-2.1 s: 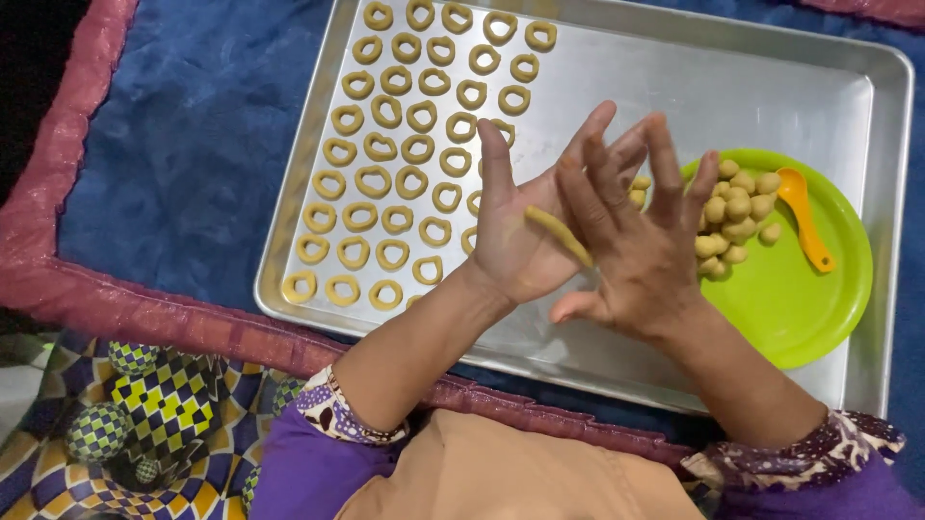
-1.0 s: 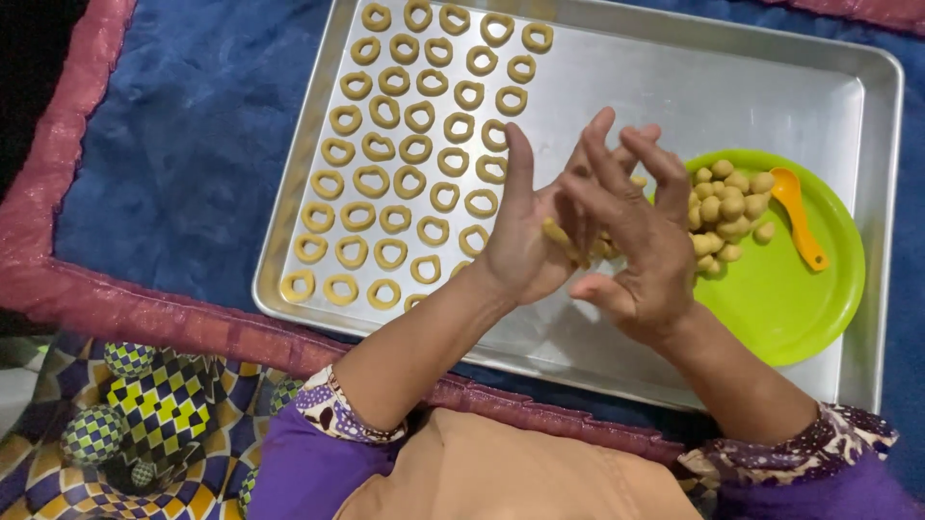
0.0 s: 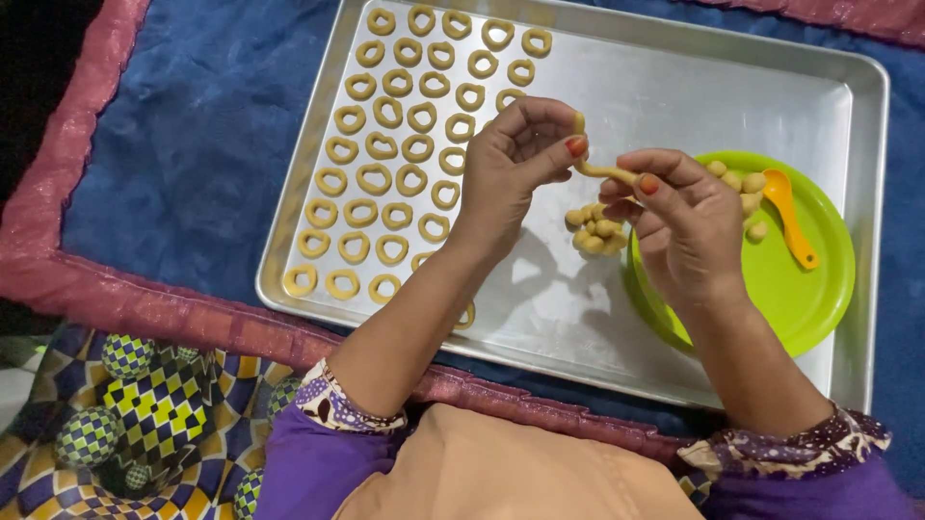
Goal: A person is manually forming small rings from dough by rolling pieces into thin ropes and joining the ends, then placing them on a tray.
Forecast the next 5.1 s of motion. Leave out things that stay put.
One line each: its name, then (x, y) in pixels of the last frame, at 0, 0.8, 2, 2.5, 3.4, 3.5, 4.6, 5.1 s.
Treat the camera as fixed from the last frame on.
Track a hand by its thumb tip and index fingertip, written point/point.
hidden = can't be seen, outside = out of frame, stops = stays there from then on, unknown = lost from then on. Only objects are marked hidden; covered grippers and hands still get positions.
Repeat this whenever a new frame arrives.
yellow dough piece: (594, 169) (601, 175) (572, 58) (570, 50) stops
yellow dough piece: hidden hidden (605, 222) (608, 204) (555, 194) (550, 193) (554, 207) (559, 211)
left hand: (582, 140)/(572, 121) (587, 173)/(611, 156) (562, 30)/(550, 27) (572, 8)/(558, 1) (451, 108)/(572, 71) (451, 108)/(577, 70) (459, 118)/(595, 88) (463, 118)/(602, 91)
right hand: (642, 178)/(631, 160) (601, 172)/(614, 159) (586, 47)/(596, 37) (610, 188)/(610, 172) (508, 332)/(526, 202) (526, 306)/(544, 175) (528, 313)/(553, 171) (532, 295)/(559, 167)

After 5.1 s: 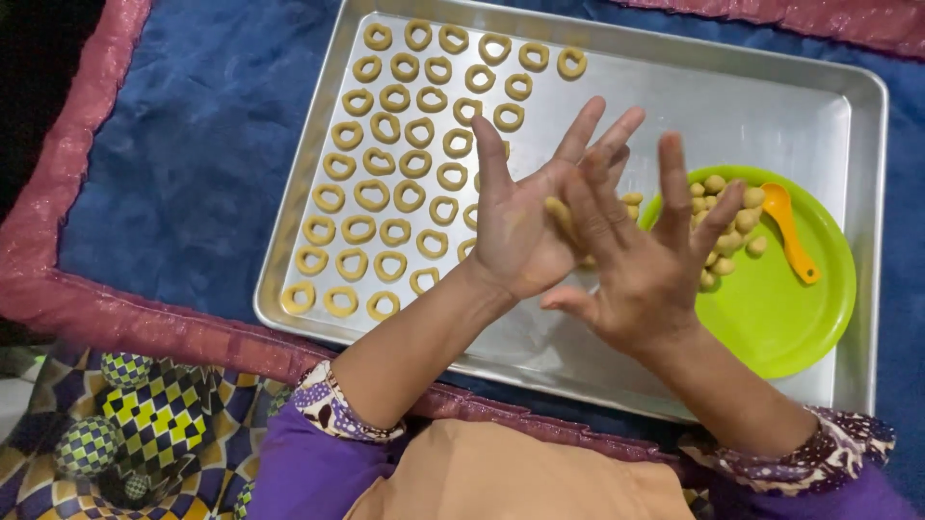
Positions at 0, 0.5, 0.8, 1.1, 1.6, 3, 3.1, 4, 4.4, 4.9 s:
yellow dough piece: (562, 218) (530, 219) (569, 230) (532, 220) hidden (529, 225) (537, 224) (624, 210) (589, 175) (619, 193)
left hand: (468, 129)/(602, 102) (474, 124)/(602, 106) (475, 130)/(615, 110) (483, 120)/(610, 113) (490, 117)/(616, 116) (487, 120)/(611, 111) (483, 122)/(612, 111) (631, 187)/(649, 203) (585, 142)/(603, 135) (609, 164)/(609, 151)
right hand: (537, 300)/(562, 175) (508, 330)/(522, 215) (553, 303)/(565, 175) (516, 331)/(523, 217) (511, 374)/(503, 265) (511, 342)/(515, 228) (510, 335)/(517, 215) (639, 195)/(650, 188) (597, 223)/(601, 179) (642, 178)/(657, 161)

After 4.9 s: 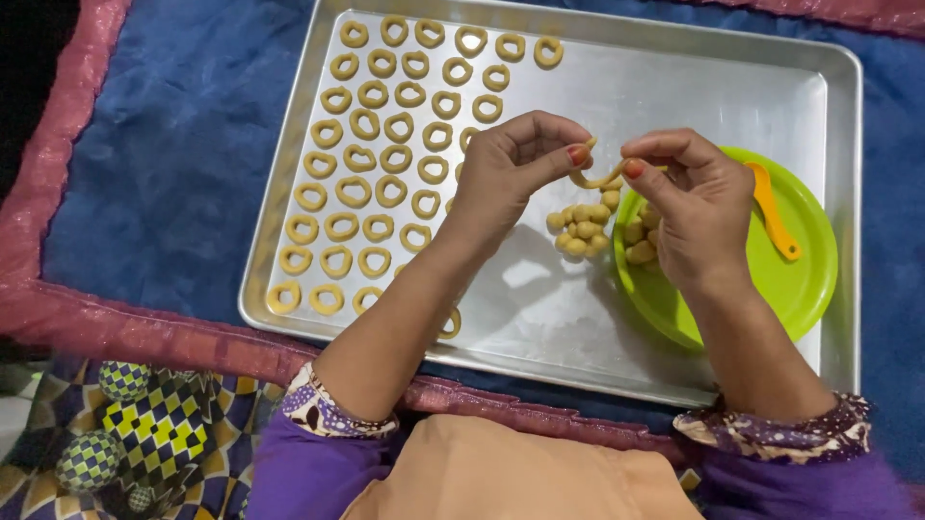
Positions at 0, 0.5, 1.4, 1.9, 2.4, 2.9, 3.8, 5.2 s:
yellow dough piece: (596, 181) (589, 190) (548, 52) (549, 53) (544, 60) (512, 75) (532, 68) (532, 69)
yellow dough piece: (613, 183) (613, 183) (613, 183) (613, 183) (613, 183) (580, 145) (384, 82) (399, 87)
left hand: (585, 152)/(585, 139) (580, 176)/(590, 171) (538, 45)/(537, 6) (546, 25)/(530, 7) (543, 14)/outside (491, 11)/outside (430, 46)/(439, 19) (450, 50)/(454, 27)
right hand: (619, 166)/(633, 148) (609, 167)/(607, 156) (569, 39)/(569, 33) (564, 46)/(564, 36) (562, 34)/(570, 26) (602, 137)/(603, 131) (554, 53)/(566, 39) (564, 58)/(545, 49)

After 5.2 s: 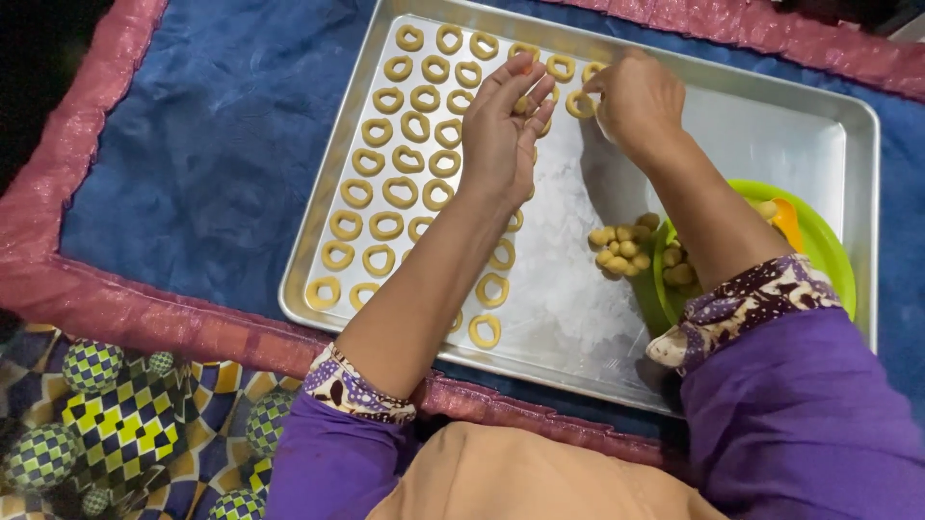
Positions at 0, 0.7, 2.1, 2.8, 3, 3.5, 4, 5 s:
yellow dough piece: (522, 105) hidden hidden (576, 209) (593, 198) (595, 180) (602, 187) (616, 203)
left hand: (523, 79)/(526, 58) (514, 78)/(608, 57) (497, 127)/(625, 100) (505, 116)/(629, 102) (501, 128)/(627, 107) (507, 117)/(628, 102) stops
right hand: (610, 98)/(593, 87) (547, 252)/(557, 168) (542, 311)/(560, 199) (525, 341)/(534, 235) (540, 322)/(560, 213) (548, 301)/(570, 184) (526, 347)/(532, 237) (573, 295)/(593, 165)

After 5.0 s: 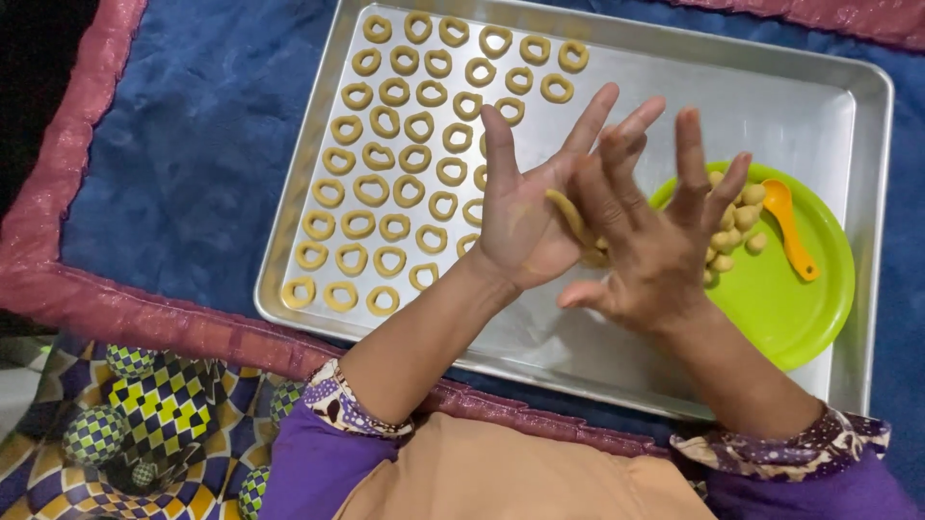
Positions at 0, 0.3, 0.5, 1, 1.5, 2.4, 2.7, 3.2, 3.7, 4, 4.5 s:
yellow dough piece: (572, 220) (548, 197) (564, 208) (519, 226) (567, 225) (594, 157) (594, 159) (603, 166) (610, 167) (597, 156) (560, 107)
left hand: (477, 118)/(616, 89) (468, 118)/(604, 86) (472, 115)/(607, 85) (477, 106)/(603, 82) (488, 113)/(625, 84) (610, 133)/(613, 119) (591, 136)/(585, 111) (589, 153)/(581, 125) (593, 171)/(607, 146) (599, 155)/(592, 129) (536, 97)/(542, 81)
right hand: (550, 302)/(572, 158) (522, 309)/(547, 175) (536, 295)/(558, 165) (507, 345)/(510, 227) (581, 259)/(586, 161) (592, 199)/(607, 161) (622, 192)/(636, 159) (633, 172)/(650, 143) (617, 156)/(625, 143) (607, 143)/(607, 130) (570, 96)/(565, 100)

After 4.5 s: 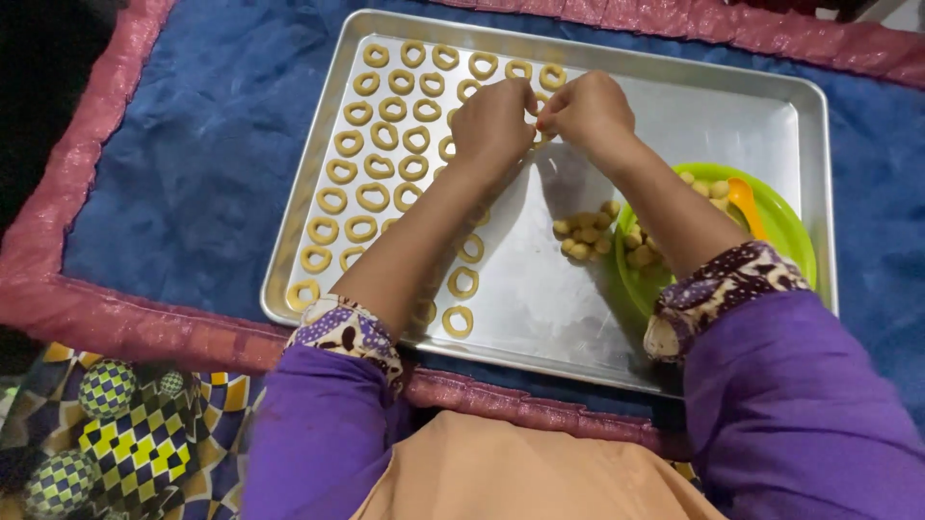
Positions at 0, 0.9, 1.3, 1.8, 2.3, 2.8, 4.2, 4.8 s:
yellow dough piece: (561, 228) (554, 236) (537, 201) (536, 194) (534, 188) (541, 192) (555, 214) (551, 215)
left hand: (522, 126)/(526, 112) (508, 73)/(496, 39) (483, 130)/(553, 106) (454, 146)/(572, 105) (456, 143)/(573, 106) (457, 146)/(567, 110) (466, 144)/(589, 120) (466, 140)/(590, 122)
right hand: (551, 124)/(547, 128) (562, 232)/(558, 220) (551, 225)/(548, 199) (515, 319)/(524, 211) (515, 312)/(534, 193) (529, 308)/(544, 190) (555, 294)/(574, 173) (555, 298)/(564, 177)

